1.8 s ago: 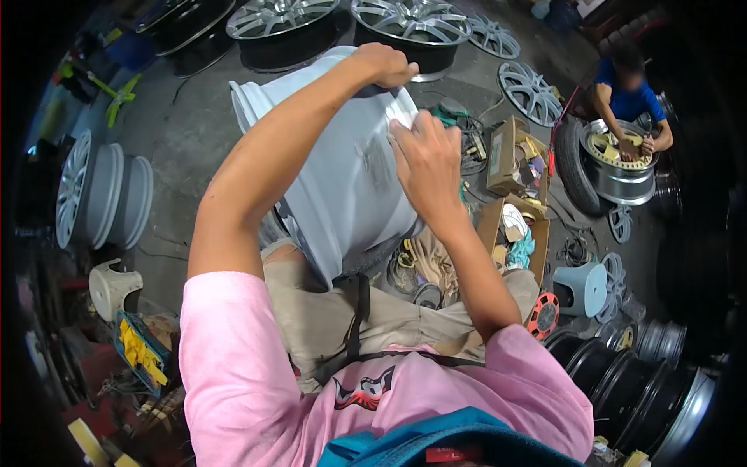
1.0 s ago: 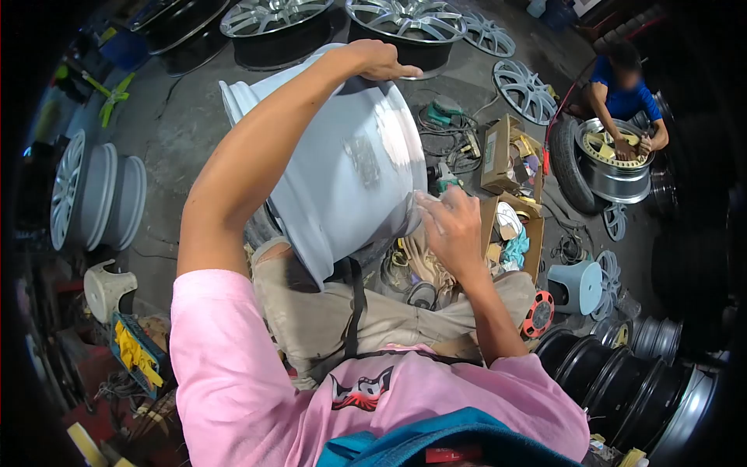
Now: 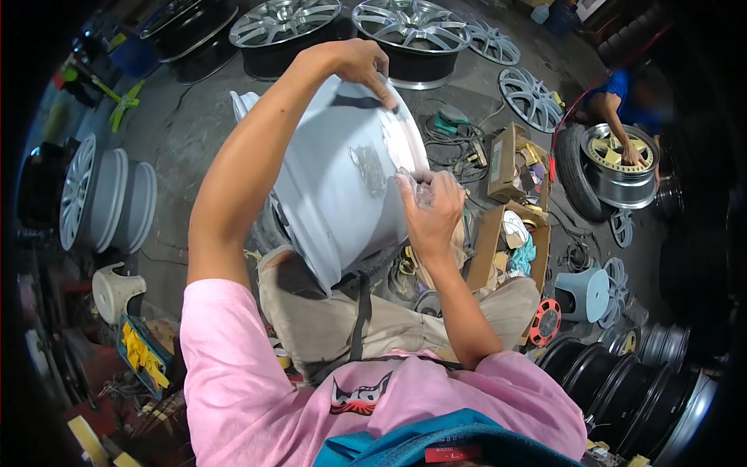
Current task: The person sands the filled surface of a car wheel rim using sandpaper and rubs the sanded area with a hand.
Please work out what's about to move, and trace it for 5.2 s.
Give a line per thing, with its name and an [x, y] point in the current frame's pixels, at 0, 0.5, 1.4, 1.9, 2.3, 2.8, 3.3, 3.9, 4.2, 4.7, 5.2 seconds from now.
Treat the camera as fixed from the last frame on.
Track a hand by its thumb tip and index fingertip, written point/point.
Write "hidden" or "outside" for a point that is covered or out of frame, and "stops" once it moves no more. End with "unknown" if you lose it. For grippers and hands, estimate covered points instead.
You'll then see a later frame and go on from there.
small piece of sandpaper: [420, 187] [414, 178] [438, 206] [429, 182] [430, 192] [426, 171] [414, 139] [427, 161] [434, 189] [415, 140] [413, 128]
left hand: [389, 110]/[374, 81] [416, 72]/[372, 87] [409, 64]/[370, 81] [411, 63]/[372, 81] [400, 63]/[380, 73] [411, 70]/[375, 78] [408, 64]/[376, 80] stops
right hand: [406, 178]/[422, 180] [402, 169]/[413, 175] [422, 199]/[433, 206] [416, 175]/[427, 183] [413, 175]/[425, 185] [408, 163]/[421, 172] [400, 134]/[413, 143] [412, 156]/[425, 164] [420, 182]/[433, 188] [408, 138]/[419, 144] [404, 123]/[417, 127]

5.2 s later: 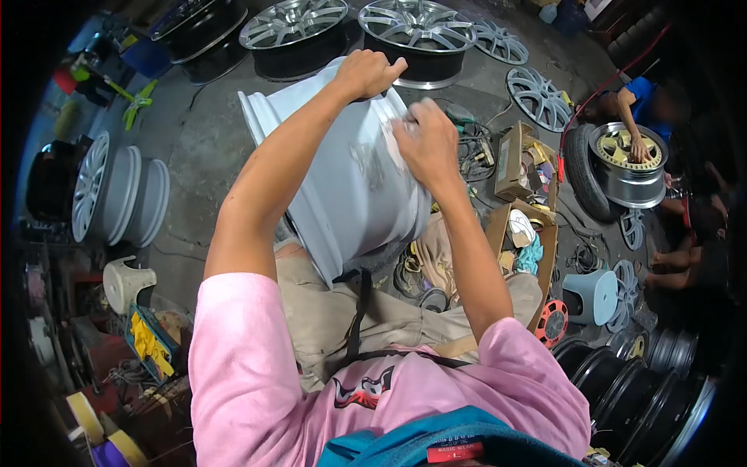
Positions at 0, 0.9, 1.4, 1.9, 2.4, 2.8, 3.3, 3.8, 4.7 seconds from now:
small piece of sandpaper: [407, 123] [401, 105] [420, 131] [418, 160] [398, 137] [401, 135] [397, 129] [390, 105] [399, 129]
right hand: [398, 118]/[411, 121] [388, 109]/[406, 109] [401, 131]/[422, 135] [411, 155]/[416, 148] [397, 147]/[397, 137] [401, 138]/[400, 132] [400, 134]/[402, 133] [390, 115]/[392, 112] [402, 133]/[399, 120]

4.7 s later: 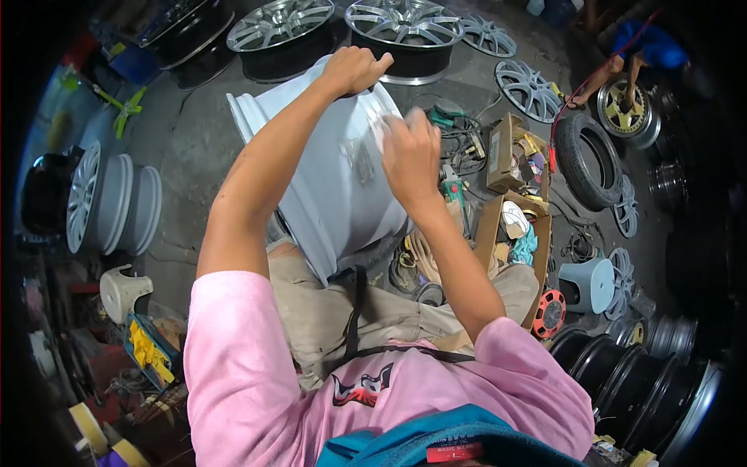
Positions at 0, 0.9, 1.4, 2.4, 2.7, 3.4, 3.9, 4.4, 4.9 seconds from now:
small piece of sandpaper: [388, 124] [462, 238] [465, 244] [453, 247] [458, 251] [456, 251] [468, 228] [477, 224] [485, 240]
left hand: [390, 58]/[362, 76] [386, 58]/[364, 65] [406, 275]/[407, 234] [402, 240]/[398, 187] [418, 285]/[408, 267] [411, 174]/[392, 120] [426, 159]/[386, 115] [413, 221]/[404, 170] [404, 176]/[387, 129]
right hand: [391, 127]/[388, 115] [457, 237]/[458, 228] [459, 242]/[472, 236] [444, 250]/[453, 244] [451, 250]/[455, 249] [447, 251]/[450, 245] [464, 230]/[460, 222] [465, 225]/[466, 217] [471, 233]/[477, 236]

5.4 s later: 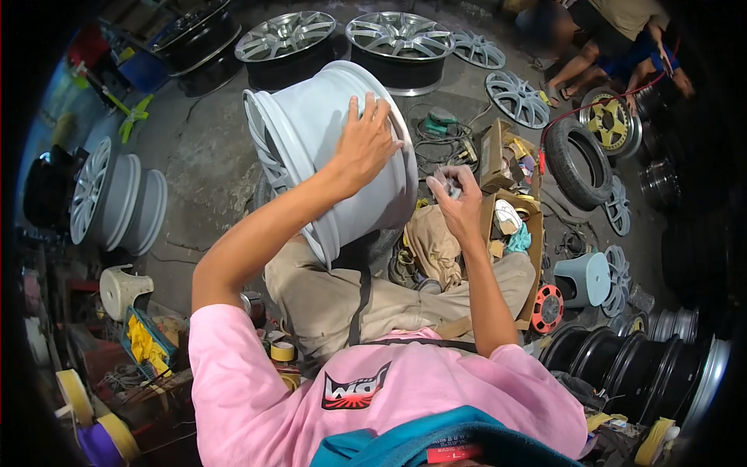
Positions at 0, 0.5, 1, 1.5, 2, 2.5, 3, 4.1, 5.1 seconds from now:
small piece of sandpaper: [449, 184] [430, 151] [421, 146] [391, 126] [395, 127] [381, 105] [385, 107] [379, 100] [397, 133]
left hand: [399, 144]/[380, 114] [376, 62]/[362, 62] [380, 72]/[361, 67] [382, 74]/[361, 67] [384, 97]/[362, 81] [386, 95]/[366, 79] stops
right hand: [434, 180]/[442, 176] [417, 158]/[423, 146] [416, 147]/[417, 145] [395, 140]/[391, 121] [395, 143]/[390, 125] [380, 112]/[380, 106] [384, 113]/[389, 114] [381, 110]/[380, 102] [393, 147]/[393, 130]

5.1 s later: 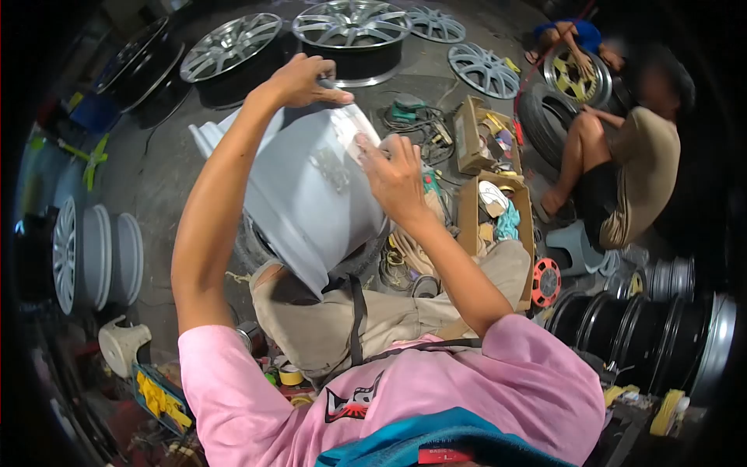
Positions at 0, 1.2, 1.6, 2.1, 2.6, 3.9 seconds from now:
grey primed wheel rim: [299, 194] [295, 194] [297, 192] [297, 190] [297, 189] [297, 175]
small piece of sandpaper: [366, 145] [363, 144] [355, 135] [346, 117] [357, 137] [354, 133]
left hand: [348, 105]/[324, 83] [348, 103]/[323, 83] [349, 108]/[322, 88] [347, 104]/[320, 84] [348, 105]/[322, 85] [339, 82]/[348, 52]
right hand: [364, 161]/[361, 142] [357, 151]/[352, 137] [355, 148]/[355, 139] [347, 125]/[349, 124] [359, 151]/[355, 136] [354, 141]/[354, 122]

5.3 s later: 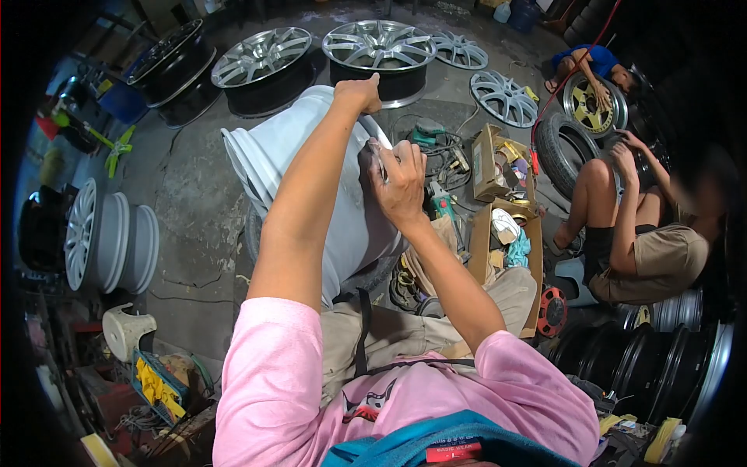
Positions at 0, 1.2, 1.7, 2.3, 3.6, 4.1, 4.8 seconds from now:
grey primed wheel rim: [317, 190] [320, 195] [318, 196] [321, 195] [347, 173] [344, 176] [331, 187]
small piece of sandpaper: [377, 153] [379, 152] [379, 151] [403, 141] hidden hidden hidden
chrome spoked wheel with black barrel: [378, 58] [378, 58] [378, 58] [378, 58] [488, 81] [504, 87] [506, 83]
left hand: [363, 105]/[373, 76] [371, 90]/[350, 105] [362, 94]/[354, 94] [368, 94]/[348, 103] stops
right hand: [375, 161]/[376, 144] [377, 164]/[376, 148] [377, 163]/[375, 146] [399, 153]/[395, 137] [499, 91]/[503, 84] [518, 93]/[524, 86] [473, 102]/[473, 93]

